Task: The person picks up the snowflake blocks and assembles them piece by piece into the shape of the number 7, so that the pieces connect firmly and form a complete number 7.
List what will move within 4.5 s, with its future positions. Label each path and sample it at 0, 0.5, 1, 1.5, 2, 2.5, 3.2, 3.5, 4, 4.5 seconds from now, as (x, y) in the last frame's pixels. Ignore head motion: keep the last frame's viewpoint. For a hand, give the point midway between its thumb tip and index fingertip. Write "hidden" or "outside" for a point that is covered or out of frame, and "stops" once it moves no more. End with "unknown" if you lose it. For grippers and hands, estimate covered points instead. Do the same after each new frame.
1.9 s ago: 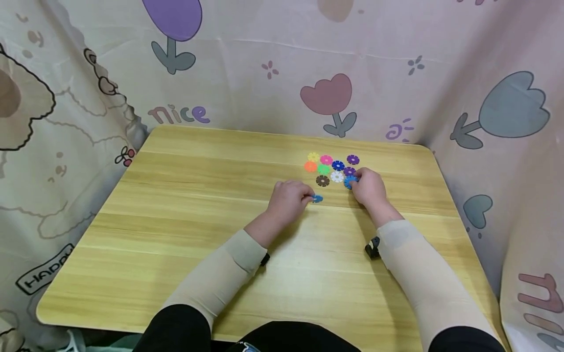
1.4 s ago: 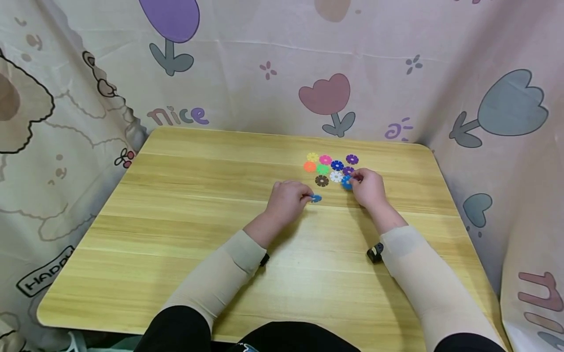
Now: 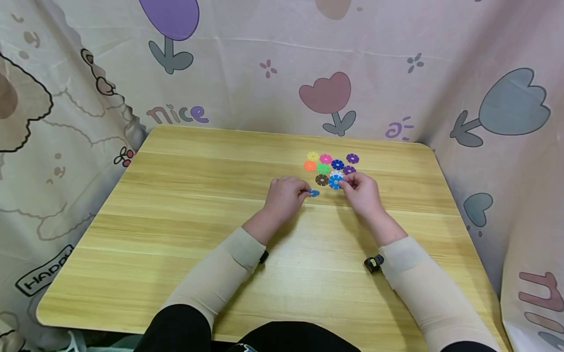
multicolored snowflake block chain: (313, 194) (313, 193) (313, 194) (312, 194) (312, 194) (313, 192) (312, 205) (315, 210) (312, 215) (307, 215)
light blue snowflake block: (336, 182) (331, 186) (327, 190) (324, 191) (323, 191) (322, 189) (323, 185) (321, 188) (317, 192) (311, 191)
right hand: (337, 183) (332, 186) (327, 187) (324, 187) (323, 188) (323, 188) (323, 185) (323, 189) (319, 192) (339, 182)

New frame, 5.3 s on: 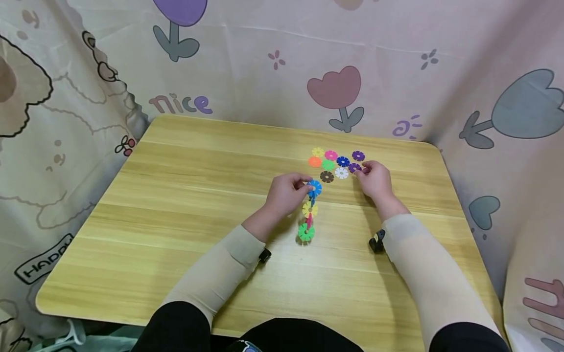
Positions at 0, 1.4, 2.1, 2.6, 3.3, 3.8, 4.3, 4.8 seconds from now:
purple snowflake block: (354, 168) (356, 168) (348, 171) (336, 177) (327, 184) (325, 184) stops
right hand: (357, 167) (358, 167) (349, 168) (337, 177) (329, 184) (326, 185) (322, 185) (321, 187)

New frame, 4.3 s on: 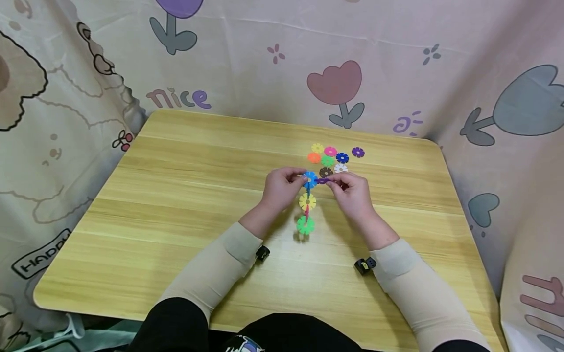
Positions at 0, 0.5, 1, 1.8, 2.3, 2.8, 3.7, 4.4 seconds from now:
multicolored snowflake block chain: (308, 204) (308, 206) (311, 210) (304, 215) (301, 214) stops
purple snowflake block: (323, 181) (321, 183) (323, 186) (316, 190) (312, 189) stops
left hand: (302, 176) (304, 178) (310, 182) (311, 190) (307, 188) stops
right hand: (322, 181) (321, 184) (324, 187) (316, 192) (327, 182) (322, 174) stops

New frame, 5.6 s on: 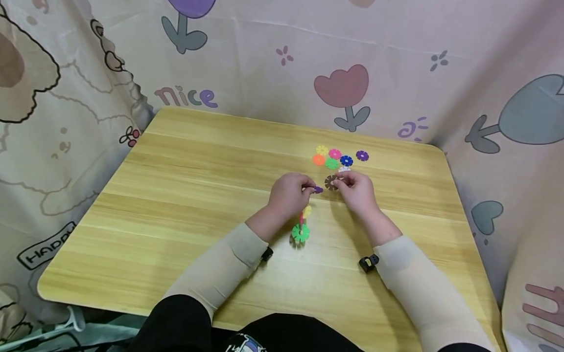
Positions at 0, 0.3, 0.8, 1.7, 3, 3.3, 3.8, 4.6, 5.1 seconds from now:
brown snowflake block: (331, 183) (334, 184) (334, 187) (329, 191) (326, 192) stops
right hand: (331, 179) (333, 182) (334, 185) (330, 188) (326, 190) (326, 190) (324, 190) (341, 182) (346, 177)

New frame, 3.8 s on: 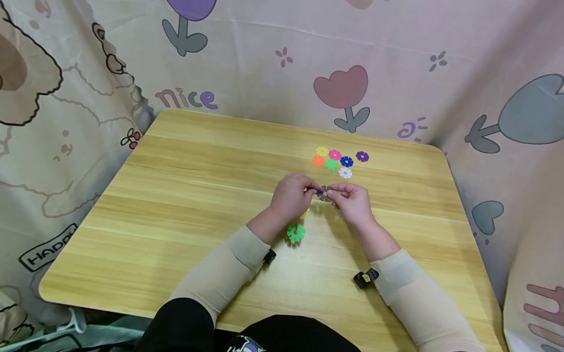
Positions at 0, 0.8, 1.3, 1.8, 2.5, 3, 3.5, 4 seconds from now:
right hand: (324, 190) (341, 183) (346, 177) (353, 172) (351, 172) (345, 170) stops

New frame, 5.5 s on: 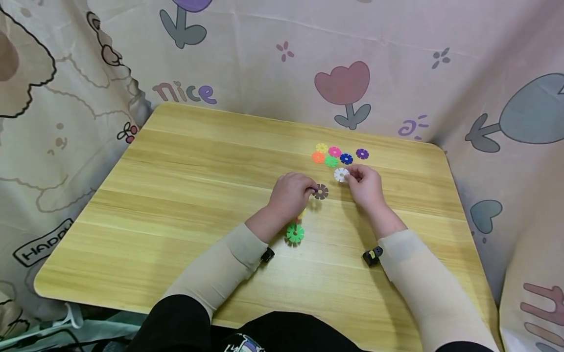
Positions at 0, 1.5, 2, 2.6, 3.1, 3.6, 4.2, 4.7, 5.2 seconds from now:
multicolored snowflake block chain: (300, 217) (302, 214) (301, 214) (301, 214) (300, 214) (300, 214) (303, 216) (290, 232) (288, 231)
white snowflake block: (341, 175) (334, 186) (333, 187) (330, 187) (330, 188) (328, 187) (331, 188) (325, 188) (323, 189)
right hand: (342, 172) (335, 186) (334, 187) (331, 188) (330, 188) (329, 188) (331, 188) (323, 189) (321, 189)

